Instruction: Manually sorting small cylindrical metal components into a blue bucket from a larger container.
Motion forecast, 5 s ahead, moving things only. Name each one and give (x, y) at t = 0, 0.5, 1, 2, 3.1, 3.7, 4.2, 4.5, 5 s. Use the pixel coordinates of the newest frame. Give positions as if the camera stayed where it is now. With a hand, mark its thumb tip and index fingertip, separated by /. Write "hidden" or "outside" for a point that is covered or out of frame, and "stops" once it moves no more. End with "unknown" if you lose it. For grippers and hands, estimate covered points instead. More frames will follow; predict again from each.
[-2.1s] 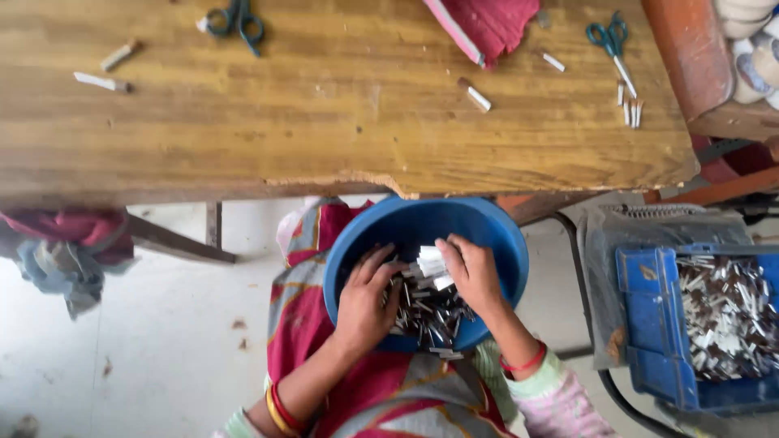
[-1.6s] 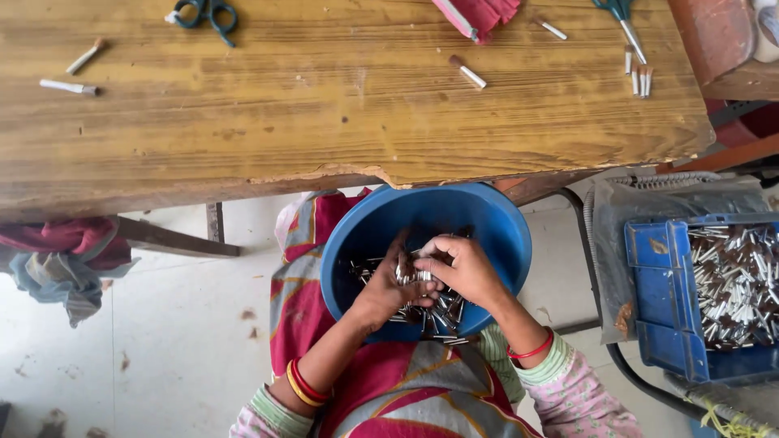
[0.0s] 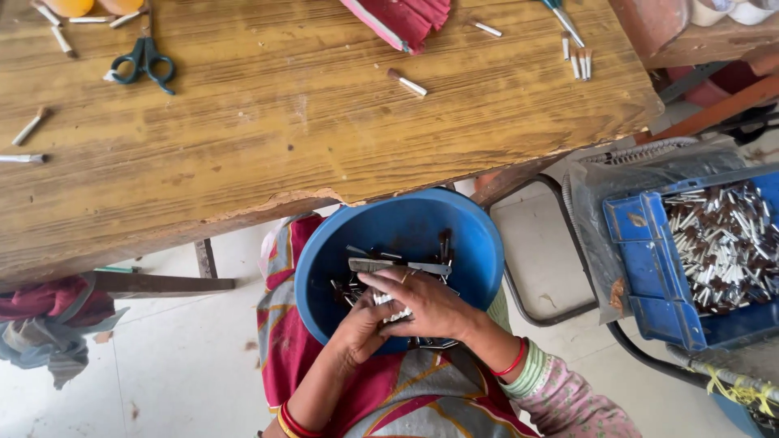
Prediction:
bunch of metal-ferrule brush heads: (389, 304) (407, 280) (423, 256) (403, 301) (380, 285) (389, 282) (382, 274) (385, 278) (377, 275)
grey comb: (399, 265) (399, 265) (399, 265) (399, 265) (404, 281) (417, 249) (414, 255) (410, 247) (399, 271)

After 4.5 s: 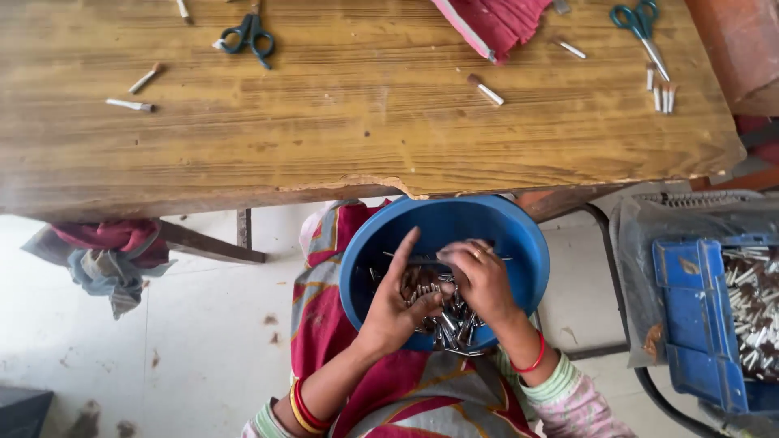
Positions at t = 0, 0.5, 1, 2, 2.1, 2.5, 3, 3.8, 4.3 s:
bunch of metal-ferrule brush heads: (421, 287) (414, 283) (410, 280) (417, 315) (413, 307) (405, 295) (415, 285) (416, 277) (407, 281)
grey comb: (443, 260) (430, 282) (442, 293) (441, 266) (440, 264) (435, 255) (432, 285) (436, 279) (437, 289)
left hand: (439, 298)/(408, 231) (441, 296)/(404, 230) (438, 293)/(410, 229) (428, 300)/(431, 281) (425, 290)/(429, 269) (408, 278)/(410, 253) (437, 300)/(403, 232) (441, 294)/(399, 225) (436, 292)/(402, 227)
right hand: (449, 266)/(443, 262) (453, 268)/(443, 265) (454, 270)/(448, 270) (407, 336)/(397, 280) (422, 294)/(421, 267) (451, 275)/(446, 263) (463, 273)/(455, 269) (464, 262)/(457, 259) (457, 268)/(452, 267)

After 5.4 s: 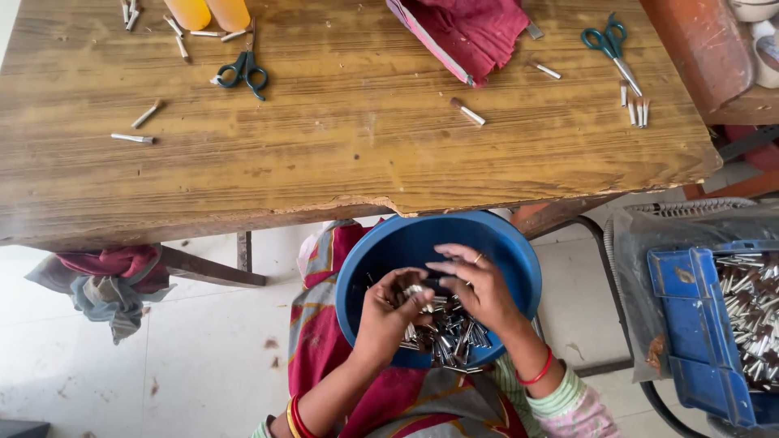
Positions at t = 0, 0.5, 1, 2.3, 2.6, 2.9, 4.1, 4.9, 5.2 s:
bunch of metal-ferrule brush heads: (409, 293) (417, 330) (396, 296) (396, 288) (400, 290) (397, 294) (410, 295) outside hidden
grey comb: (438, 281) hidden hidden (424, 281) (427, 286) (415, 298) (426, 284) (421, 266) (419, 261)
left hand: (434, 299)/(420, 263) (426, 312)/(428, 295) (402, 289)/(402, 270) (416, 301)/(387, 243) (422, 304)/(396, 242) (423, 303)/(397, 248) (431, 306)/(397, 240) outside/(755, 237) (599, 303)/(622, 245)
right hand: (439, 292)/(430, 270) (406, 354)/(398, 296) (410, 262)/(405, 246) (439, 277)/(427, 271) (437, 280)/(428, 277) (435, 279)/(424, 275) (435, 277)/(426, 273) (402, 317)/(405, 307) (400, 291)/(402, 285)

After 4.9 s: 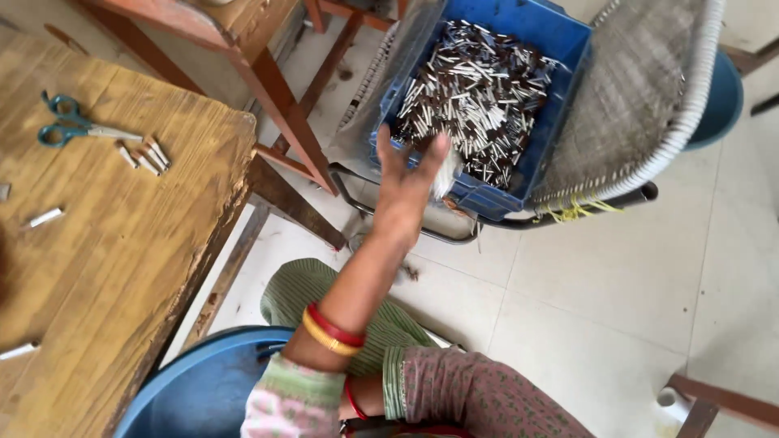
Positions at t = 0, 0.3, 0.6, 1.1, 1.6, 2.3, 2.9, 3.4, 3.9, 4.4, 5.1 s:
grey comb: outside outside (235, 431) outside hidden hidden hidden hidden hidden hidden hidden
bunch of metal-ferrule brush heads: hidden hidden hidden hidden outside (291, 437) outside outside outside outside outside
left hand: (442, 143)/(385, 127) (344, 341)/(282, 309) outside (330, 434)/(310, 416) outside/(246, 435) outside outside/(254, 437) outside outside outside/(286, 431) outside
right hand: (329, 411)/(323, 400) (289, 424)/(285, 415) (274, 423)/(268, 411) outside/(248, 422) outside outside outside outside outside outside outside

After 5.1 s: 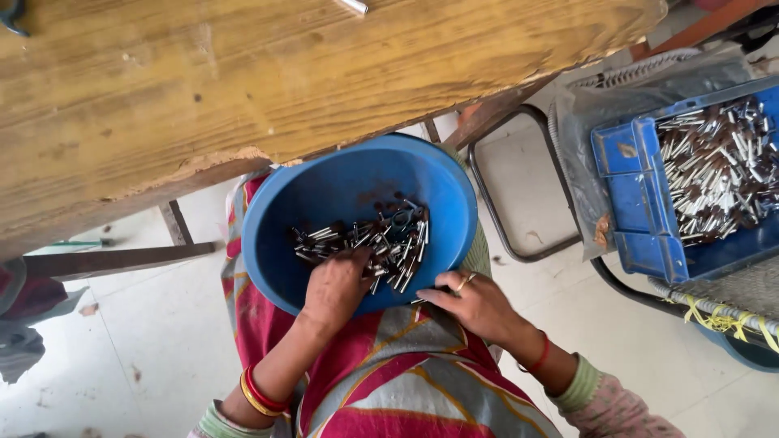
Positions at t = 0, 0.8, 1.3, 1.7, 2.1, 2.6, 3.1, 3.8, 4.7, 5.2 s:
bunch of metal-ferrule brush heads: (363, 258) (351, 245) (345, 261) (350, 257) (351, 244) (353, 252) (358, 248) (360, 247) (368, 254) (383, 206)
left hand: (370, 275)/(367, 254) (363, 240)/(366, 225) (366, 248)/(361, 215) (372, 251)/(370, 223) (373, 246)/(363, 214) (355, 227)/(348, 209) (375, 251)/(357, 210) (381, 261)/(360, 204) (389, 281)/(355, 204) (354, 270)/(362, 230)
right hand: (442, 303)/(422, 294) (362, 228)/(355, 214) (339, 304)/(311, 228) (341, 294)/(306, 240) (358, 239)/(352, 231) (363, 284)/(339, 226) (363, 241)/(355, 232) (362, 237)/(358, 229) (353, 282)/(365, 252) (389, 177)/(398, 190)

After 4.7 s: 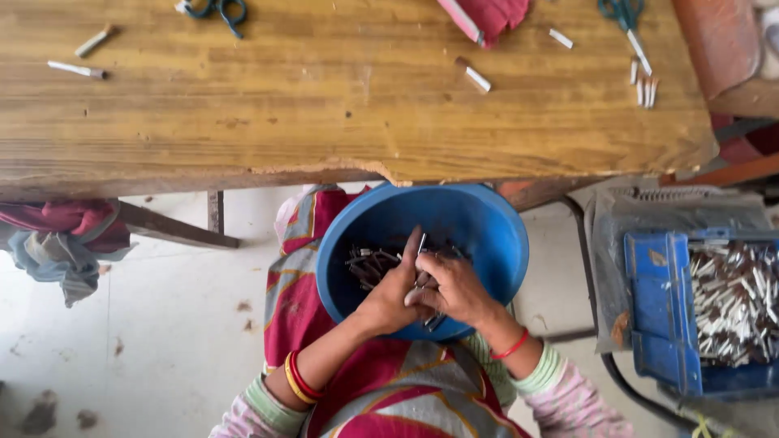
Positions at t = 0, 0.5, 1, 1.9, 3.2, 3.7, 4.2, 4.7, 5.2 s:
bunch of metal-ferrule brush heads: (422, 279) (446, 240) (419, 268) (413, 263) (426, 286) (443, 261) (413, 317) (383, 275) (385, 309)
left hand: (433, 309)/(420, 233) (410, 289)/(431, 254) (420, 290)/(420, 230) (424, 280)/(395, 226) (424, 304)/(429, 272) (407, 298)/(426, 266) (426, 325)/(434, 311) (394, 266)/(393, 254) (397, 295)/(396, 267)
right hand: (405, 300)/(419, 276) (460, 217)/(462, 231) (434, 261)/(436, 264) (425, 266)/(430, 264) (433, 264)/(444, 276) (455, 231)/(455, 248) (420, 265)/(441, 272) (413, 297)/(413, 229) (411, 283)/(408, 254)

